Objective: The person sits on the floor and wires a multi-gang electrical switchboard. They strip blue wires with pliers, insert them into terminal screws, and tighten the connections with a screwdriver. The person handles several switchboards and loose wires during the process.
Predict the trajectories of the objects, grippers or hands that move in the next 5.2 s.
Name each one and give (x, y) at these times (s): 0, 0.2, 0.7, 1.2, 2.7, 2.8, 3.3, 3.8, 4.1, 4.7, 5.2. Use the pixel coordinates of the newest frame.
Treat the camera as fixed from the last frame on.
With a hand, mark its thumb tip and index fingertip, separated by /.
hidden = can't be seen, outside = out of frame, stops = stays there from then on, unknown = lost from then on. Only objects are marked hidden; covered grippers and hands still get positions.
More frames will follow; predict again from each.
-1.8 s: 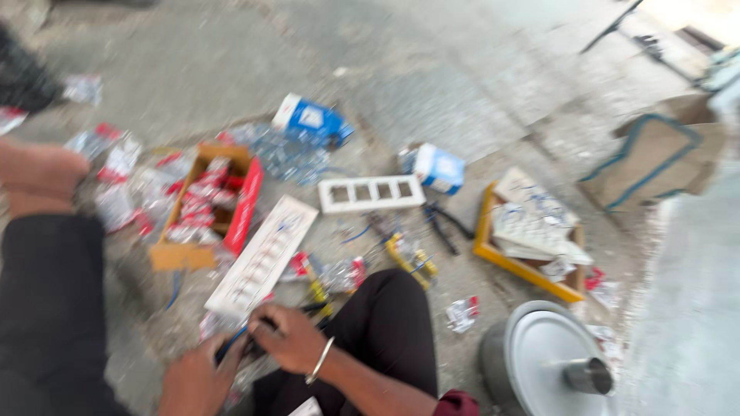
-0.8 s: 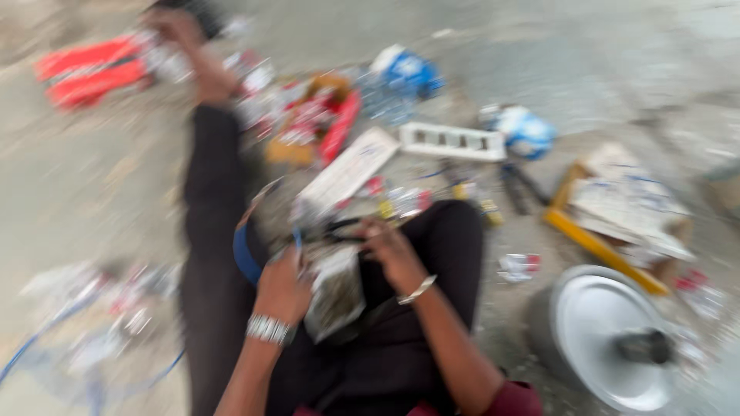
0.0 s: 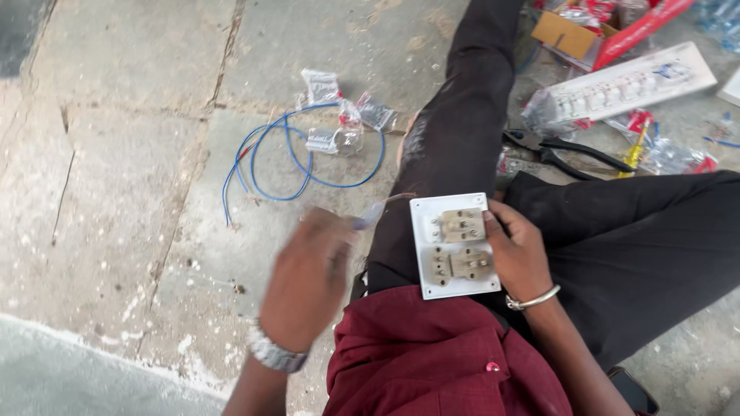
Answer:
white square switch plate with beige terminal blocks: (456, 246) (449, 251) (446, 253) (445, 249) (445, 247) (441, 246) (433, 245) (418, 243) (416, 244) (411, 249) (412, 252)
yellow screwdriver: (634, 153) (634, 153) (634, 153) (634, 153) (634, 153) (634, 153) (634, 153) (643, 92) (505, 164) (458, 238) (451, 239)
short blue wire: (370, 215) (397, 240) (401, 243) (405, 245) (414, 243) (411, 242) (412, 238) (344, 246) (342, 248) stops
left hand: (351, 238)/(358, 222) (388, 256)/(390, 245) (387, 252)/(387, 248) (391, 254)/(392, 254) (402, 257)/(403, 246) (400, 257)/(402, 241) (399, 260)/(407, 233) (399, 261)/(405, 232) (401, 264)/(411, 235) stops
right hand: (486, 214)/(475, 204) (479, 217)/(470, 207) (478, 220)/(471, 210) (477, 218)/(469, 206) (476, 217)/(472, 204) (474, 216)/(470, 203) (624, 141)/(639, 128) (644, 105)/(654, 89) (529, 181)/(531, 169) (473, 248)/(471, 225) (470, 249)/(465, 227)

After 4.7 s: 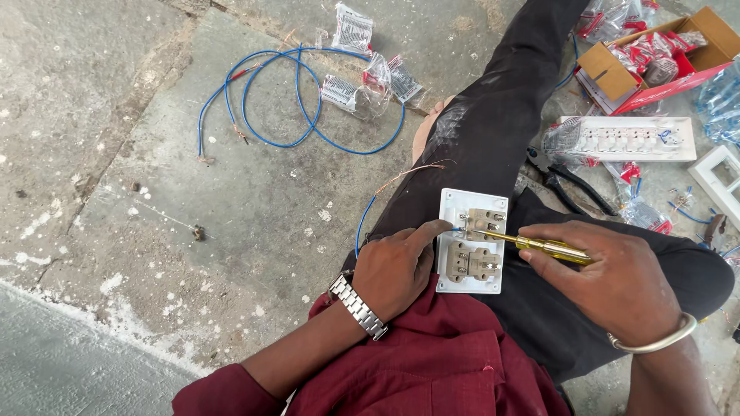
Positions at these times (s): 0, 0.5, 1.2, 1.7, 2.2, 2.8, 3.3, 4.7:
white square switch plate with beige terminal blocks: (472, 242) (470, 244) (470, 242) (469, 242) (470, 243) (470, 242) (471, 243) (501, 220)
yellow screwdriver: (538, 245) (528, 245) (503, 241) (452, 233) (448, 232) (444, 234) (449, 231) (502, 242)
left hand: (429, 250)/(445, 225) (427, 252)/(444, 225) (429, 251)/(444, 224) (431, 250)/(442, 225) (433, 251)/(444, 226) (433, 251)/(444, 226) (433, 250)/(445, 225) (489, 249)/(470, 213)
right hand: (527, 256)/(528, 232) (526, 256)/(523, 232) (501, 250)/(506, 229) (496, 244)/(535, 237) (492, 243)/(514, 224) (497, 238)/(516, 229) (494, 243)/(517, 228) (556, 288)/(519, 241)

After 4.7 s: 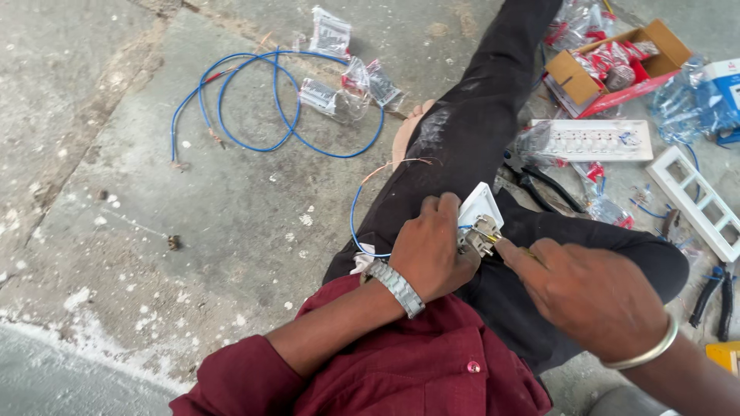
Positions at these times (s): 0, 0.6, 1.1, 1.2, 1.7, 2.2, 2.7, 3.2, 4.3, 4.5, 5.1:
white square switch plate with beige terminal blocks: (480, 220) (495, 215) (492, 214) (488, 212) (491, 210) (467, 235) (462, 235) (477, 229) (488, 214) (489, 213) (499, 210)
yellow screwdriver: (490, 238) (530, 250) (539, 250) (545, 250) (528, 235) (607, 217) (598, 225) (621, 230) (630, 203) (630, 205) (559, 164)
short blue wire: (353, 215) (355, 202) (355, 207) (352, 203) (352, 199) (372, 205) (437, 208) (450, 198) (531, 251) (529, 242) (523, 226)
left hand: (469, 248)/(451, 214) (489, 238)/(473, 220) (486, 235)/(471, 211) (486, 235)/(470, 211) (487, 233)/(472, 214) (471, 230)/(446, 212) (458, 217)/(450, 195) (462, 201)/(456, 196) (510, 239)/(504, 228) (504, 229)/(501, 220) (508, 212)/(500, 203)
right hand: (534, 281)/(498, 239) (521, 273)/(514, 246) (519, 266)/(508, 235) (518, 272)/(505, 239) (515, 252)/(497, 229) (560, 232)/(544, 228) (504, 223)/(509, 226) (509, 219)/(525, 222) (507, 188)/(518, 193) (509, 192)/(516, 198) (522, 177)/(525, 161)

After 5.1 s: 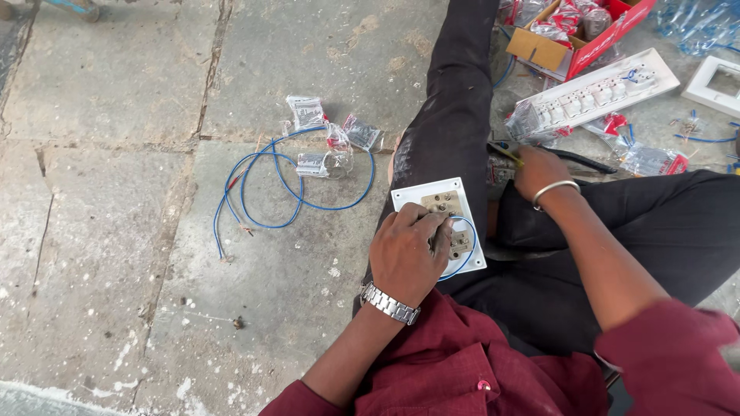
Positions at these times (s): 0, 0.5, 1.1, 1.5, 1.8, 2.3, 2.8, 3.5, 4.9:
white square switch plate with beige terminal blocks: (442, 224) (435, 227) (438, 227) (436, 224) (437, 221) (438, 218) (439, 214) (438, 220) (433, 207)
yellow screwdriver: (506, 154) (514, 167) stops
black-handled pliers: (567, 158) (535, 161) (620, 196) (530, 309) (522, 311) (515, 299) (512, 298) (485, 246) (478, 215)
short blue wire: (471, 231) (464, 232) (455, 232) (463, 226) (465, 222) (469, 223) (473, 226) (465, 211) (464, 209)
left hand: (449, 223)/(441, 217) (442, 224)/(438, 217) (440, 225)/(437, 218) (446, 229)/(441, 218) (449, 224)/(443, 216) (455, 231)/(452, 221) (465, 233)/(461, 223) (455, 223)/(450, 221) (492, 238)/(445, 239)
right hand: (517, 168)/(515, 151) (542, 178)/(565, 120) (620, 226)/(573, 197) (553, 347)/(484, 309) (546, 347)/(476, 308) (534, 336)/(471, 293) (522, 350)/(478, 299) (504, 313)/(503, 241) (495, 239)/(495, 217)

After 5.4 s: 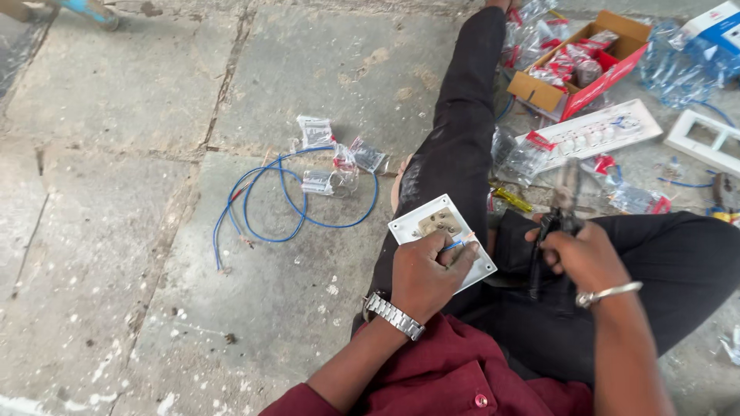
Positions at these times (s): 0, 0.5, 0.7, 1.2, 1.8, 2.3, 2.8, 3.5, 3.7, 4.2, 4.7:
black-handled pliers: (555, 225) (566, 180) (558, 181) (550, 181) (614, 181) (518, 281) (495, 278) (499, 292) (514, 287) (633, 229) (549, 189)
short blue wire: (454, 245) (455, 270) stops
blue wire piece with long bare copper end: (455, 286) (455, 286) (463, 279) (470, 247) (408, 294) (469, 265) (369, 299) (385, 280) (475, 282) (505, 327) (403, 223)
left hand: (474, 250)/(446, 262) (422, 262)/(397, 241) (455, 315)/(436, 308) (459, 285)/(457, 263) (409, 297)/(414, 295) (454, 282)/(460, 262) (462, 285)/(464, 273) (511, 339)/(464, 292) (534, 326)/(480, 299) (534, 307)/(497, 319) (392, 219)/(405, 229)
right hand: (546, 239)/(538, 226) (567, 197)/(570, 167) (562, 198)/(565, 168) (558, 196)/(563, 177) (589, 196)/(585, 183) (536, 352)/(504, 289) (518, 336)/(518, 281) (513, 313)/(507, 273) (509, 299)/(511, 265) (592, 241)/(588, 221) (550, 192)/(564, 171)

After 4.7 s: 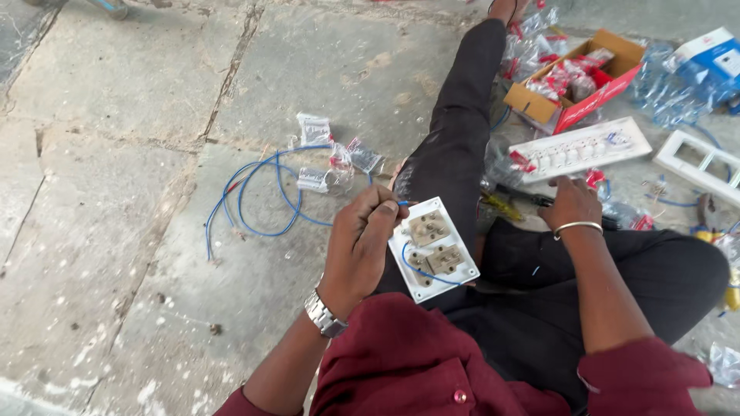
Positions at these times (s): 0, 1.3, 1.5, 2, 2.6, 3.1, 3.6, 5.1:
blue wire piece with long bare copper end: (402, 205) (469, 285) (471, 281) (457, 270) (458, 271) (459, 260) (460, 261) (455, 266)
left hand: (390, 208)/(401, 219) (460, 296)/(458, 283) (449, 298)/(462, 271) (436, 281)/(447, 268) (451, 277)/(449, 266) (452, 270)/(449, 260) (457, 270)/(455, 259) (451, 275)/(446, 262)
right hand: (536, 203)/(549, 184) (474, 284)/(488, 272) (484, 289)/(490, 282) (467, 276)/(472, 268) (459, 283)/(470, 274) (469, 259)/(485, 248) (468, 262)/(483, 249) (461, 268)/(467, 261)

